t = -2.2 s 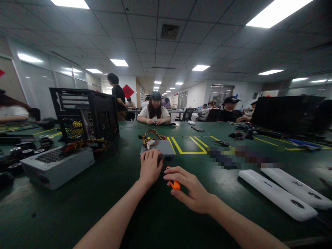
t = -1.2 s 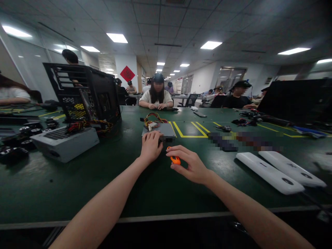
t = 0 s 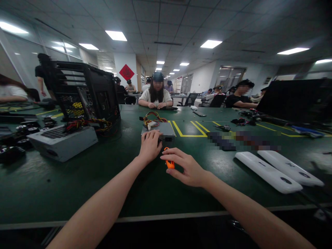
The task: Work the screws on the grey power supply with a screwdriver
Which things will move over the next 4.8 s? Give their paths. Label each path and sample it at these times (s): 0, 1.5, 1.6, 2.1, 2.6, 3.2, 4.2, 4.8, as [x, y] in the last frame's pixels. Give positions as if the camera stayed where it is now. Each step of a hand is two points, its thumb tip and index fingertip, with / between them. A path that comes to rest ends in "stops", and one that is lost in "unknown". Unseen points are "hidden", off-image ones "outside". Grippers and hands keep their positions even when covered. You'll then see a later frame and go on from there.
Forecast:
right hand: [168, 171]/[162, 160] [169, 168]/[170, 157] [169, 169]/[168, 155] [170, 169]/[165, 156] [167, 173]/[162, 161] [168, 169]/[168, 158] [168, 172]/[168, 158] [168, 170]/[167, 161]

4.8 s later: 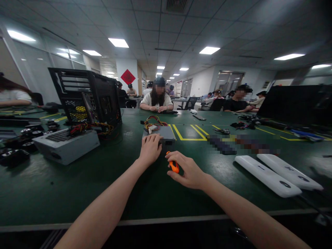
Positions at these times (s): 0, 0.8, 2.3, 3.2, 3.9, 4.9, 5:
right hand: [168, 173]/[168, 164] [169, 170]/[168, 165] [165, 174]/[169, 164] [166, 179]/[167, 165] stops

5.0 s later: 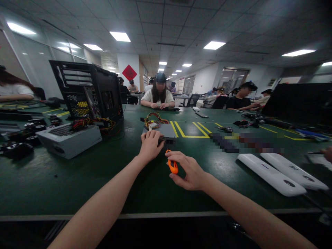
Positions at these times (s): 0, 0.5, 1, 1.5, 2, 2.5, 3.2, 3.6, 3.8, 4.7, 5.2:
orange-handled screwdriver: [171, 163] [170, 165] [171, 165] [172, 165] [171, 165] [169, 166] [171, 166] [170, 165] [170, 166] [174, 163] [179, 159]
right hand: [170, 176]/[168, 161] [168, 178]/[165, 164] [167, 178]/[168, 164] [166, 184]/[168, 165] [170, 178]/[166, 162] [168, 180]/[162, 167] [167, 182]/[167, 164] [167, 181]/[166, 164] [166, 181]/[166, 167] [168, 176]/[172, 161] [171, 164]/[176, 158]

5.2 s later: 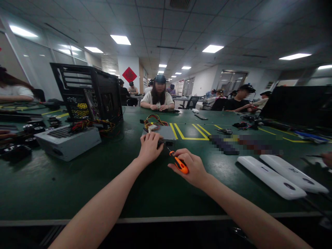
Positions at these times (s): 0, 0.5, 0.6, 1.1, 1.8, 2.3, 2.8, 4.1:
orange-handled screwdriver: [178, 162] [173, 166] [174, 166] [174, 166] [170, 167] [172, 166] [173, 166] [169, 169]
left hand: [162, 144]/[162, 139] [162, 144]/[163, 138] [162, 144]/[163, 138] [162, 144]/[163, 138] [162, 144]/[163, 139] [168, 149]/[170, 147] [167, 149]/[171, 149] [162, 145]/[165, 136]
right hand: [171, 167]/[175, 161] [169, 179]/[164, 163] [168, 179]/[167, 166] [170, 179]/[172, 164] [169, 180]/[165, 166] [169, 179]/[168, 166] [169, 179]/[166, 165] [165, 186]/[166, 168]

